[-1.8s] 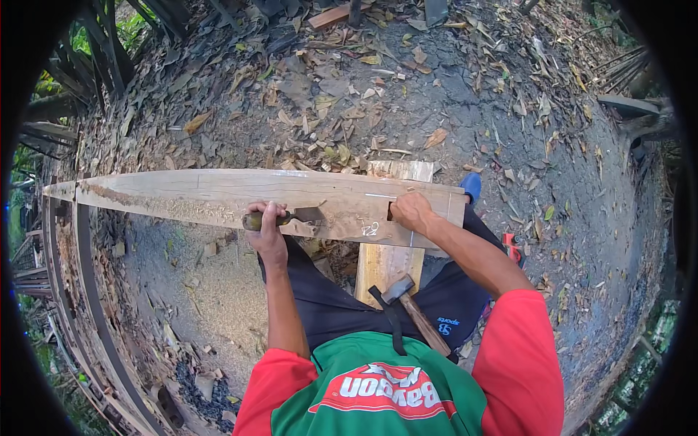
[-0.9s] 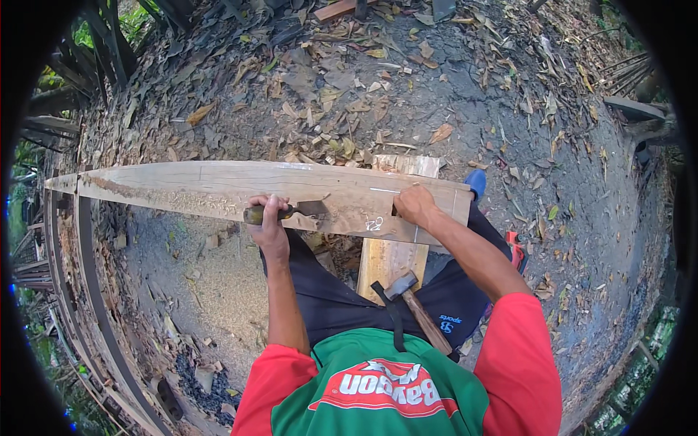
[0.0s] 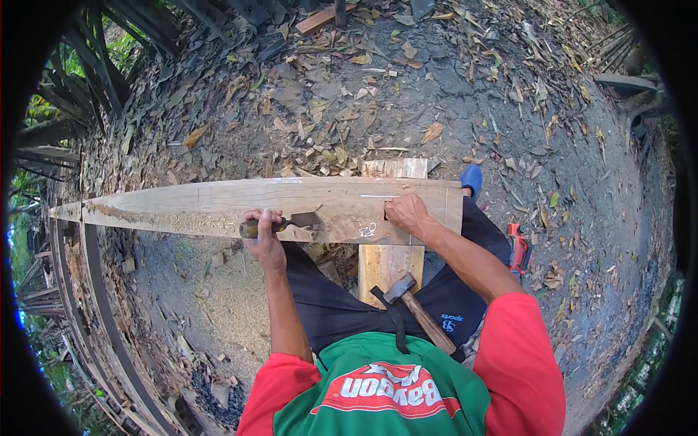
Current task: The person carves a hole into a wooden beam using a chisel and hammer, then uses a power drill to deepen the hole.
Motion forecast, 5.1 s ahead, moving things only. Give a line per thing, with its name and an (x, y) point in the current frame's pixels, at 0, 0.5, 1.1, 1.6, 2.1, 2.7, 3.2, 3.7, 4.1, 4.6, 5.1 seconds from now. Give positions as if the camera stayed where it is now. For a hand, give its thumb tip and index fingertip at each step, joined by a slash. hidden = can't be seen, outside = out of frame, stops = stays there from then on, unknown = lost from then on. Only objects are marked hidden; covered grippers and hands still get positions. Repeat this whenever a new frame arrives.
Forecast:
wood chisel with olive handle: (281, 225) (283, 223) (278, 226) (281, 223) (281, 222) (340, 213) (387, 201) (399, 195) (401, 207) (410, 194) (412, 189)
wooden-handled sledge hammer: (417, 310) (417, 310) (417, 310) (417, 310) (417, 310) (411, 304) (480, 288) (470, 266) (476, 279) (598, 263) hidden
left hand: (266, 212)/(262, 218) (269, 209)/(265, 215) (266, 214)/(261, 220) (274, 209)/(269, 216) (279, 208)/(275, 213) (286, 184)/(316, 171) (409, 179)/(395, 183) (422, 187)/(408, 184) (421, 209)/(414, 202) (433, 200)/(419, 195) (434, 197)/(426, 190)
right hand: (393, 211)/(397, 215) (391, 211)/(395, 213) (422, 163)/(421, 157) (395, 213)/(400, 216) (418, 175)/(428, 183) (400, 313)/(415, 298) (456, 290)/(460, 279) (451, 281)/(460, 265) (446, 263)/(459, 244) (563, 242)/(570, 233) unknown

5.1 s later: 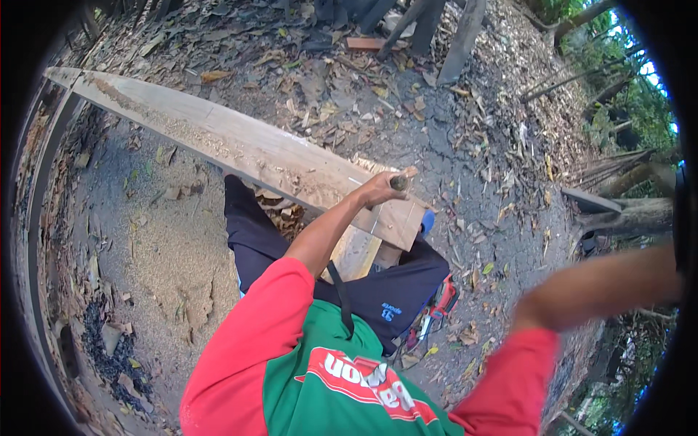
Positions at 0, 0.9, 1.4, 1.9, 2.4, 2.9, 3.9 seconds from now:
wood chisel with olive handle: (395, 185) (390, 186) (379, 183) (378, 183) (379, 191) (372, 188) (380, 165)
wooden-handled sledge hammer: (671, 196) (366, 278) (498, 242) (432, 262) (389, 272) (364, 275) (363, 279)
left hand: (408, 199)/(403, 192) (397, 198)/(388, 191) (395, 191)/(386, 185) (396, 194)/(391, 187) (371, 195)/(369, 167) (363, 192)/(355, 155) (399, 172)/(389, 161)
right hand: (670, 220)/(666, 217) (361, 287)/(369, 283) (479, 255)/(487, 247) unknown

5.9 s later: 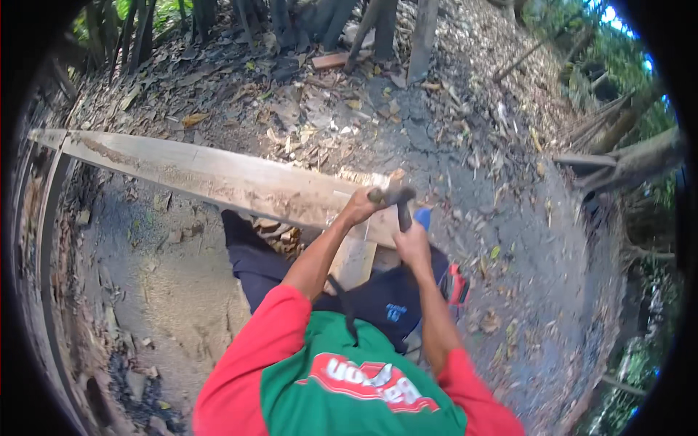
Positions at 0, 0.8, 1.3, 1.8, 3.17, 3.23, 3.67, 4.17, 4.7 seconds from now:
wood chisel with olive handle: (374, 197) (333, 163) (367, 184) (370, 184) (368, 188) (373, 188) (364, 188) (354, 202) (354, 192)
wooden-handled sledge hammer: (402, 211) (357, 289) (391, 257) (544, 94) (542, 44) (542, 42) (401, 221) (359, 281) (360, 287)
left hand: (387, 205)/(382, 199) (341, 152)/(332, 155) (389, 182)/(378, 183) (391, 180)/(383, 179) (391, 179)/(381, 179) (395, 178)/(385, 179) (386, 178)/(377, 178) (373, 202)/(363, 203) (374, 193)/(366, 193)
right hand: (409, 210)/(413, 201) (358, 306)/(367, 299) (387, 269)/(389, 263) (523, 102)/(521, 102) unknown

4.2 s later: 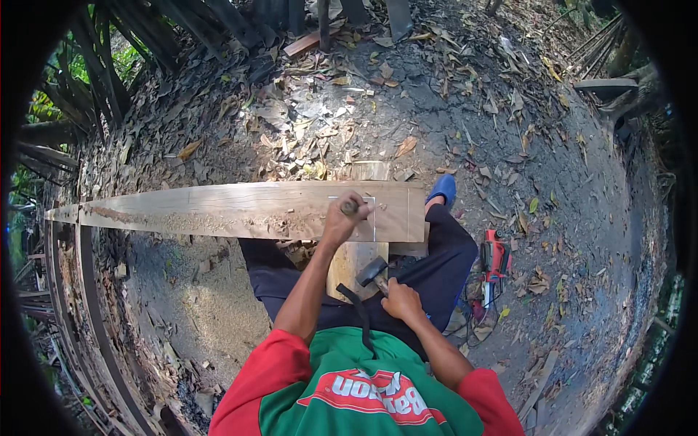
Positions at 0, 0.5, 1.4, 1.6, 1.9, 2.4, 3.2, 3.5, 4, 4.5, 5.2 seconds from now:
wood chisel with olive handle: (350, 208) (346, 197) (376, 200) (376, 198) (369, 196) (341, 196) (350, 236) (352, 233) (302, 268) (306, 256) (308, 258)
wooden-handled sledge hammer: (382, 283) (384, 290) (404, 250) (410, 239) (419, 220) (381, 289) (384, 293) (389, 296) stops
left hand: (370, 204)/(359, 208) (367, 195)/(359, 197) (389, 207)/(378, 206) (392, 206)/(381, 204) (390, 209)/(380, 203) (359, 183)/(350, 190) (362, 259)/(356, 247) (365, 260)/(359, 244) (319, 284)/(309, 270) (325, 271)/(316, 256) (328, 270)/(319, 256)

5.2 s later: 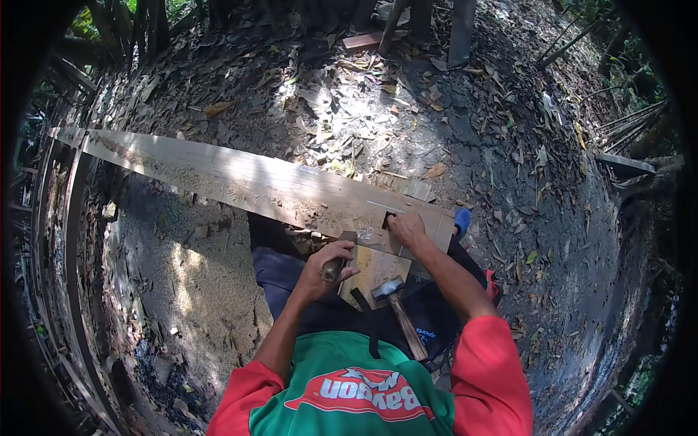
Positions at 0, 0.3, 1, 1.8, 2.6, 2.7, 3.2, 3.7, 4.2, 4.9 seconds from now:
wood chisel with olive handle: (339, 256) (338, 254) (336, 243) (390, 251) (385, 249) (384, 256) (386, 252) stops
wooden-handled sledge hammer: (398, 310) (398, 310) (398, 310) (393, 306) (394, 307) (392, 308) (454, 308) (412, 383) (410, 358) (428, 397)
left hand: (356, 273)/(350, 258) (353, 270)/(348, 256) (348, 256)/(342, 246) (400, 274)/(398, 259) (394, 258)/(382, 244) (392, 269)/(386, 256) (400, 259)/(395, 249) (404, 255)/(399, 248) (400, 254)/(396, 247) (408, 254)/(405, 248)
right hand: (394, 224)/(395, 223) (393, 224)/(395, 224) (459, 196)/(452, 203) (384, 315)/(395, 307) (384, 314)/(396, 307) (383, 315)/(395, 308) (436, 315)/(444, 306) (403, 345)/(415, 349) (408, 348)/(417, 347) (414, 344)/(422, 347)

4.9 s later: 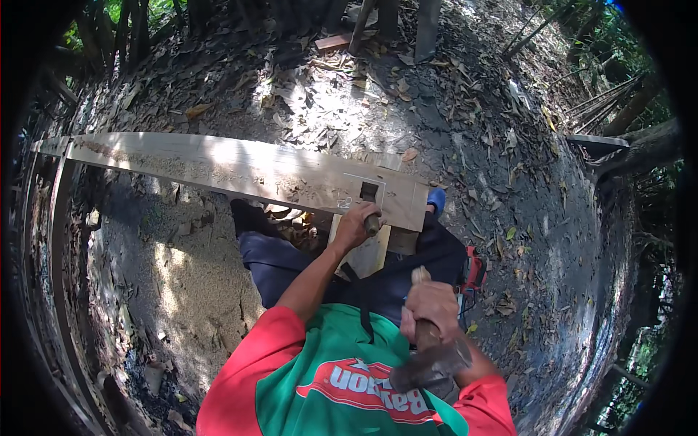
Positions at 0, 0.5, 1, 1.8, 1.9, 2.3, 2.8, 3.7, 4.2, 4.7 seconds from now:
wood chisel with olive handle: (371, 219) (366, 220) (365, 219) (358, 174) (368, 172) (379, 174) (387, 174) (370, 173) (371, 159) (318, 159)
wooden-handled sledge hammer: (428, 343) (412, 354) (393, 352) (389, 301) (395, 291) (479, 227) (641, 113) (381, 262) (380, 264) (389, 273)
left hand: (389, 221)/(385, 215) (376, 226)/(373, 218) (372, 227)/(374, 216) (376, 176)/(368, 176) (383, 177)/(374, 177) (392, 183)/(380, 180) (400, 185)/(390, 177) (389, 187)/(381, 186) (389, 138)/(381, 144) (321, 145)/(314, 148)
right hand: (404, 289)/(412, 289) (392, 297)/(400, 298) (381, 293)/(387, 294) (382, 313)/(389, 308) (386, 303)/(395, 299) (459, 234)/(465, 232) (652, 136)/(646, 124) (377, 281)/(387, 273) (374, 287)/(383, 278) (384, 212)/(388, 211)

